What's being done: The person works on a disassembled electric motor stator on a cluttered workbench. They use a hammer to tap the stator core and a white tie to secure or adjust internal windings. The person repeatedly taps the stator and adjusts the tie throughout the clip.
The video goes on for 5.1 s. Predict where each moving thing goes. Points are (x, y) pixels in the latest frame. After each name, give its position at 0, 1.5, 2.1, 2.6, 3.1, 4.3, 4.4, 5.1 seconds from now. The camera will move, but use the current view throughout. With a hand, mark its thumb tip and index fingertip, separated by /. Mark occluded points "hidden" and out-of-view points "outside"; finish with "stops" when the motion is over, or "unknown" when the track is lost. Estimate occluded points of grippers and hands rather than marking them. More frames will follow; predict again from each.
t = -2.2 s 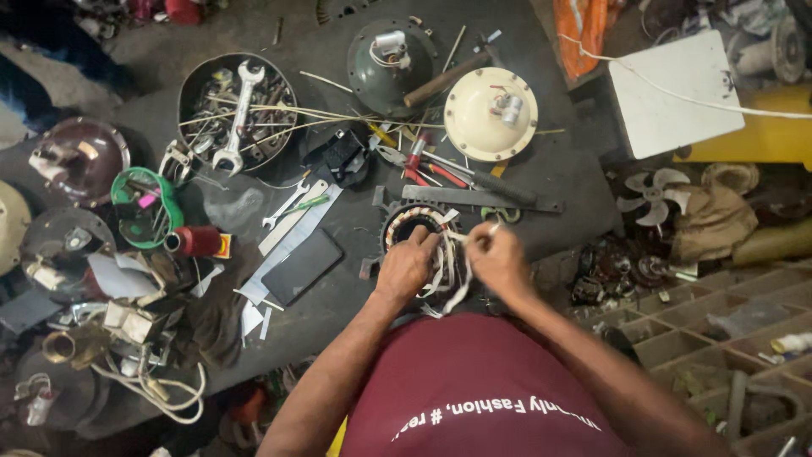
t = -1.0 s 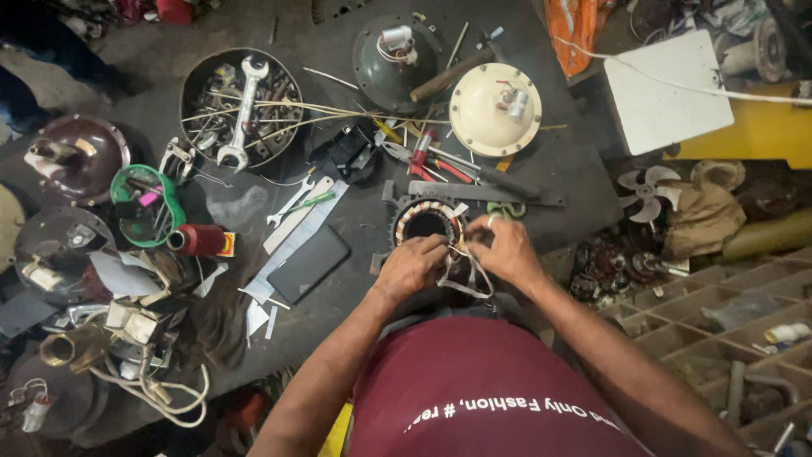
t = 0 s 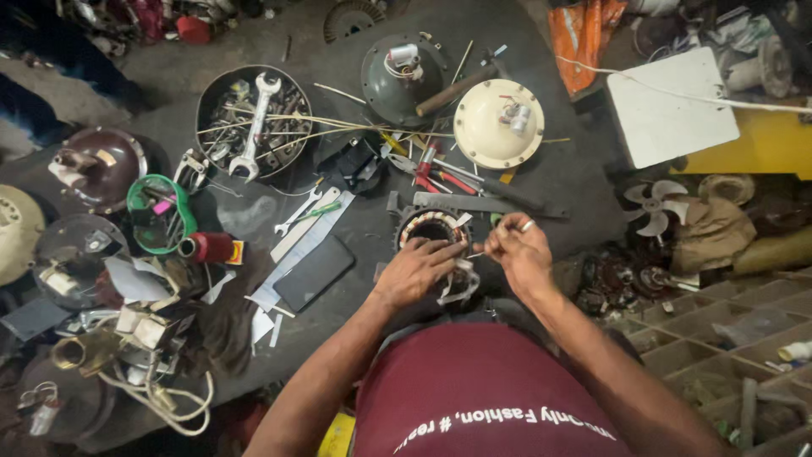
motor stator with copper windings: (429, 237) (456, 227) (430, 234) stops
white cloth tie: (462, 279) (575, 200) (518, 240) (510, 239) (481, 252) (469, 246) (485, 243) (502, 222)
left hand: (443, 277)/(455, 264) (440, 238)/(435, 239) (445, 256)/(433, 251) (454, 260)/(448, 259) (444, 274)/(431, 268) (468, 256)/(450, 244) stops
right hand: (497, 236)/(501, 233) (619, 183)/(624, 186) (464, 246)/(430, 237) (481, 243)/(434, 222) (469, 249)/(448, 243) (451, 228)/(451, 217) (477, 230)/(487, 225) (496, 229)/(487, 225)

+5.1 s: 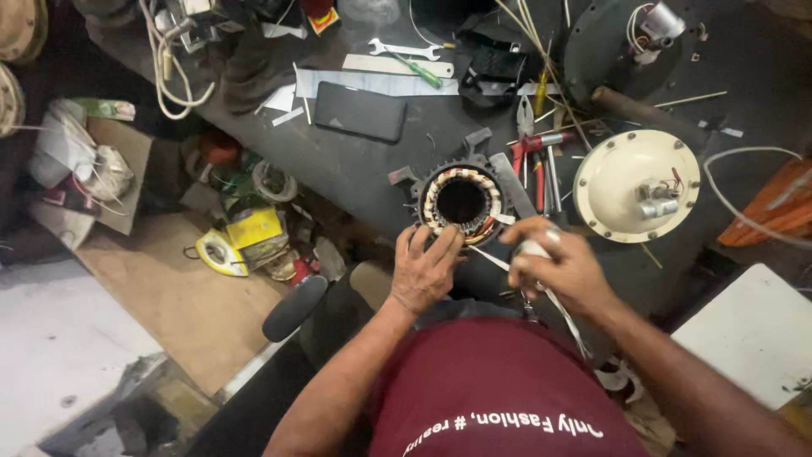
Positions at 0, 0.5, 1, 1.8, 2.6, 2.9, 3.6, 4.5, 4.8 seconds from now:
white cloth tie: (523, 269) (515, 268) (498, 281) (468, 278) (483, 304) (484, 301) stops
small red-headed hammer: (556, 193) (556, 193) (556, 193) (556, 193) (557, 181) (498, 246) (493, 245) (510, 235) (506, 238)
left hand: (461, 257)/(461, 233) (478, 245)/(466, 210) (501, 194)/(474, 153) (440, 207)/(408, 175) (452, 246)/(440, 257) (455, 245)/(437, 258) stops
right hand: (512, 267)/(510, 256) (509, 265)/(509, 275) (500, 281)/(501, 291) (469, 286)/(469, 295) (559, 199)/(558, 162) (514, 268)/(487, 235) (500, 249)/(489, 214) (517, 239)/(496, 203) (513, 251)/(492, 218)

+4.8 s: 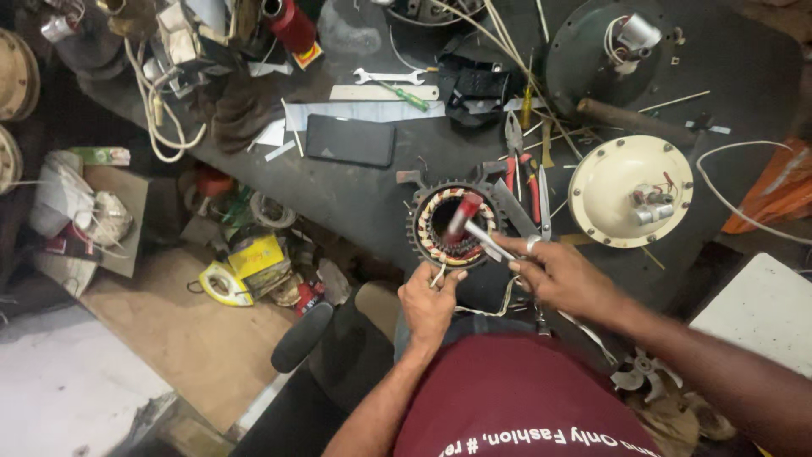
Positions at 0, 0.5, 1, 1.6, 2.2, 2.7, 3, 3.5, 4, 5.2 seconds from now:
white cloth tie: (490, 314) (487, 315) (483, 321) (497, 329) (490, 278) (476, 274) (467, 270) (426, 258) (480, 260) (428, 257)
small red-headed hammer: (507, 255) (506, 265) (492, 268) (566, 197) (558, 189) stops
long flat metal file: (523, 225) (523, 225) (523, 225) (523, 225) (611, 255) (546, 342) (436, 347) (480, 232) (512, 359) (505, 269)
left hand: (461, 267)/(442, 278) (462, 267)/(443, 281) (458, 267)/(439, 283) (456, 310)/(453, 310) (472, 219)/(479, 206) (459, 219)/(467, 207) (454, 213)/(460, 201) (447, 216)/(462, 202) (455, 212)/(466, 201) (433, 220)/(444, 208)
right hand: (515, 269)/(491, 237) (511, 281)/(488, 246) (502, 276)/(485, 242) (552, 224)/(545, 192) (602, 257)/(596, 236) (538, 337)/(512, 338) (403, 333)/(422, 342) (447, 204)/(450, 192) (471, 277)/(486, 306) (455, 242)/(456, 260)

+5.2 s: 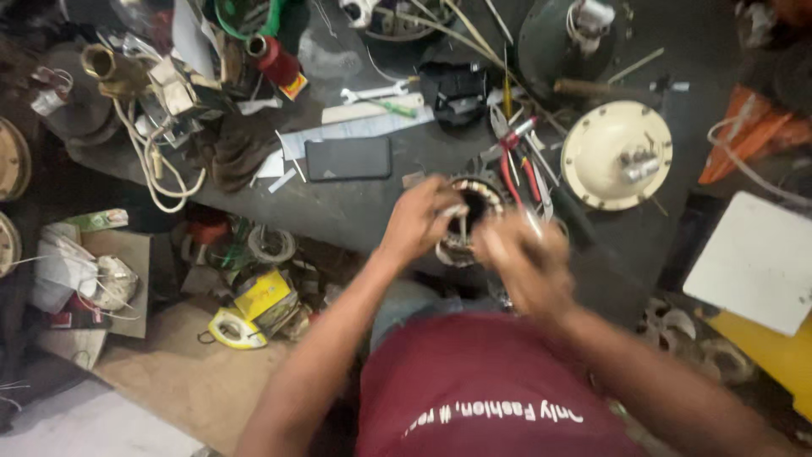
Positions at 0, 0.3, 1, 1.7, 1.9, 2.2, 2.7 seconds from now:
white cloth tie: (454, 251) (494, 278) (489, 307) (487, 299) (491, 293) (504, 288) (484, 243)
long flat metal file: (530, 248) (565, 198) (552, 172) stops
left hand: (452, 216)/(461, 202) (465, 302)/(468, 292) (507, 338)/(492, 324) (476, 278)/(463, 272) (482, 281)/(468, 274) (471, 272)/(469, 249) (479, 256)/(481, 241)
right hand: (489, 226)/(491, 244) (544, 203)/(562, 211) (488, 289)/(485, 284) (497, 282)/(483, 268) (490, 282)/(483, 271) (506, 262)/(488, 252) (489, 229)/(484, 216)

